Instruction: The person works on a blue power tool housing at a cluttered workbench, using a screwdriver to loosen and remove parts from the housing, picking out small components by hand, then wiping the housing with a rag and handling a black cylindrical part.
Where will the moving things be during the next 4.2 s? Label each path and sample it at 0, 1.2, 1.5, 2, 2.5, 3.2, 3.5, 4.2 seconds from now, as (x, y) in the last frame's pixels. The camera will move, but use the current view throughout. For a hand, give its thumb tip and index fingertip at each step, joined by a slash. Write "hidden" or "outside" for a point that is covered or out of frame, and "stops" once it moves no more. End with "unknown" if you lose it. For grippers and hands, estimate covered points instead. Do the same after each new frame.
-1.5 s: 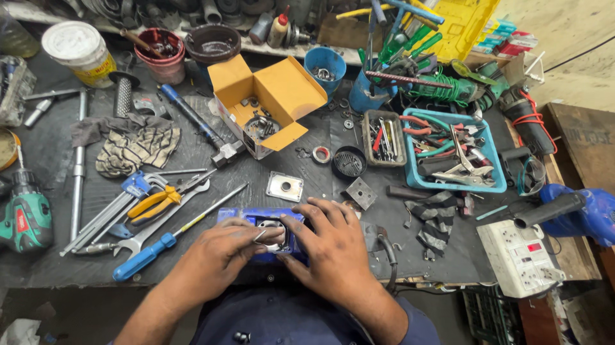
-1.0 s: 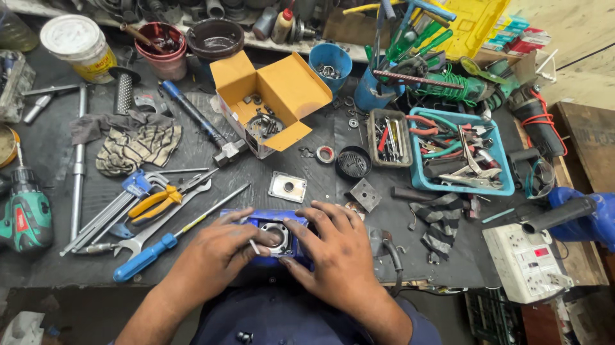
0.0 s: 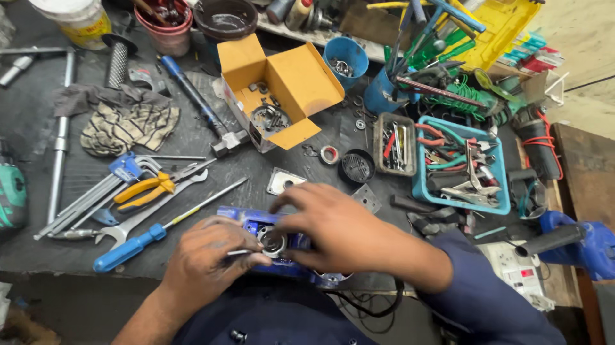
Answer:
blue power tool housing: (281, 243) (283, 257) (277, 261) (280, 260) (286, 246) (286, 246) (287, 246) (301, 249)
L-shaped steel hex key: (240, 252) (195, 259) (195, 266) (185, 274) (200, 250) (288, 235) hidden hidden
left hand: (266, 261)/(254, 249) (210, 261)/(206, 254) (209, 269)/(208, 262) (194, 271)/(192, 266) (210, 259)/(186, 230) (277, 249)/(282, 225) (276, 255)/(285, 234) (285, 289)/(311, 275)
right hand: (299, 259)/(283, 238) (267, 248)/(262, 239) (268, 246)/(261, 238) (258, 256)/(258, 248) (294, 135)/(281, 113) (317, 296)/(334, 209) (316, 296)/(335, 212) (319, 305)/(336, 219)

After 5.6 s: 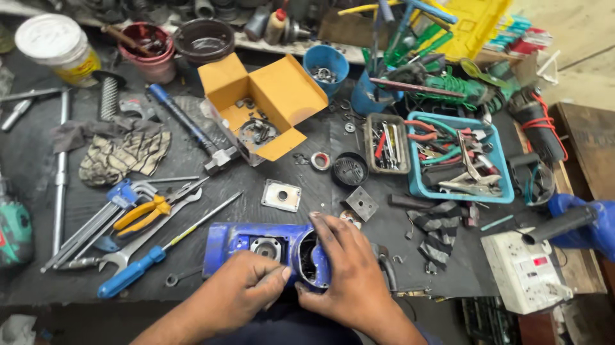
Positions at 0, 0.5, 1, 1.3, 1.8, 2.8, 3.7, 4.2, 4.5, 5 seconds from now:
blue power tool housing: (277, 251) (273, 252) (277, 233) (277, 234) (279, 243) (290, 244) (306, 237) (278, 247) (273, 243) (287, 245)
left hand: (290, 274)/(268, 295) (279, 248)/(271, 249) (283, 270)/(268, 263) (273, 297)/(266, 278) (284, 300)/(276, 285) (256, 293)/(258, 269) (265, 294)/(254, 278) (282, 280)/(270, 277) (269, 285)/(267, 270) (262, 305)/(294, 301)
right hand: (302, 288)/(316, 215) (279, 286)/(282, 249) (281, 270)/(285, 267) (286, 286)/(291, 273) (286, 287)/(291, 279) (275, 290)/(282, 281) (279, 288)/(282, 271) (278, 280)/(280, 270) (281, 279)/(280, 270) (280, 286)/(281, 277)

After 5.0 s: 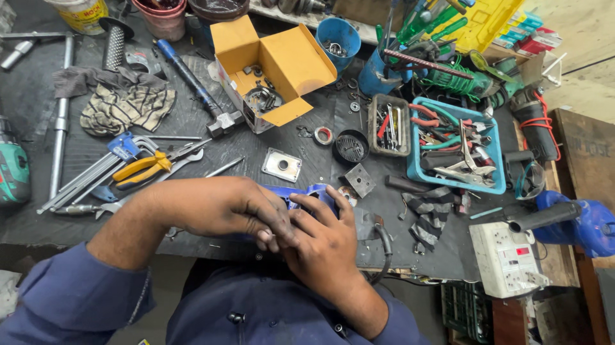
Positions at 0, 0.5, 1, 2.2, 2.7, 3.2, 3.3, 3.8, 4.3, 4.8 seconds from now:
blue power tool housing: (288, 201) (283, 205) (283, 198) (280, 194) (280, 201) (278, 207) stops
left hand: (264, 245)/(294, 244) (294, 221)/(293, 218) (285, 212)/(275, 227) (281, 206)/(296, 181) (279, 219)/(270, 238) (276, 229)/(290, 206) (281, 236)/(303, 212) (283, 242)/(273, 230) (285, 214)/(279, 203) (265, 220)/(260, 212)
right hand: (280, 235)/(282, 227) (310, 224)/(324, 198) (317, 218)/(325, 187) (299, 231)/(309, 190) (299, 237)/(309, 197) (298, 239)/(308, 198) (298, 239)/(309, 197) (297, 238)/(322, 186) (297, 236)/(319, 185) (297, 236)/(316, 186)

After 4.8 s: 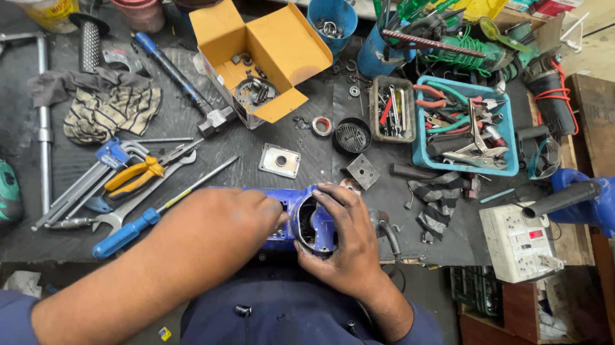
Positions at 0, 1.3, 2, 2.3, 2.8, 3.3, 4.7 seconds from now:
L-shaped steel hex key: hidden (279, 221) (272, 234) hidden hidden hidden (278, 236)
left hand: (266, 231)/(260, 223) (284, 225)/(279, 211) (269, 252)/(275, 224) (271, 263)/(264, 245) (284, 267)/(277, 252) (286, 219)/(294, 218) (286, 232)/(270, 235)

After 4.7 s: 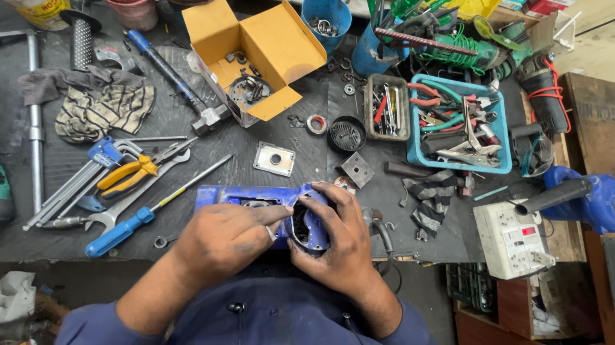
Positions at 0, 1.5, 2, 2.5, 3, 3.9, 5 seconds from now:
L-shaped steel hex key: (270, 233) hidden hidden hidden (259, 213) hidden (282, 205)
left hand: (278, 230)/(262, 232) (251, 261)/(292, 235) (284, 232)/(293, 219) (263, 250)/(285, 224) (265, 227)/(270, 215) (258, 224)/(255, 221) (248, 212)/(250, 208)
right hand: (294, 243)/(305, 198) (294, 247)/(296, 207) (291, 247)/(298, 209) (289, 243)/(294, 203) (291, 245)/(295, 207) (278, 233)/(276, 219) (288, 214)/(295, 192)

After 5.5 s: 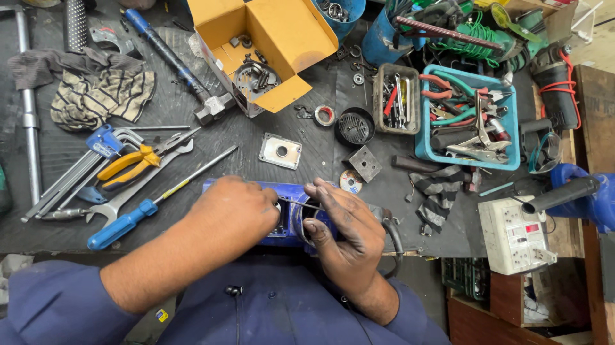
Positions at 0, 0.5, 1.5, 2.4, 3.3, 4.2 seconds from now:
L-shaped steel hex key: (302, 204) (320, 201) (325, 198) (325, 200) (322, 197) (312, 196)
silver bearing flange: (273, 213) (270, 213) (249, 67) stops
left hand: (258, 220)/(254, 217) (261, 219)/(258, 213) (229, 22)/outside (260, 244)/(260, 221) (233, 159)/(233, 149) (178, 212)/(208, 176)
right hand: (303, 220)/(317, 187) (346, 221)/(350, 190) (360, 221)/(365, 193) (360, 223)/(365, 194) (355, 220)/(357, 192) (355, 223)/(355, 197)

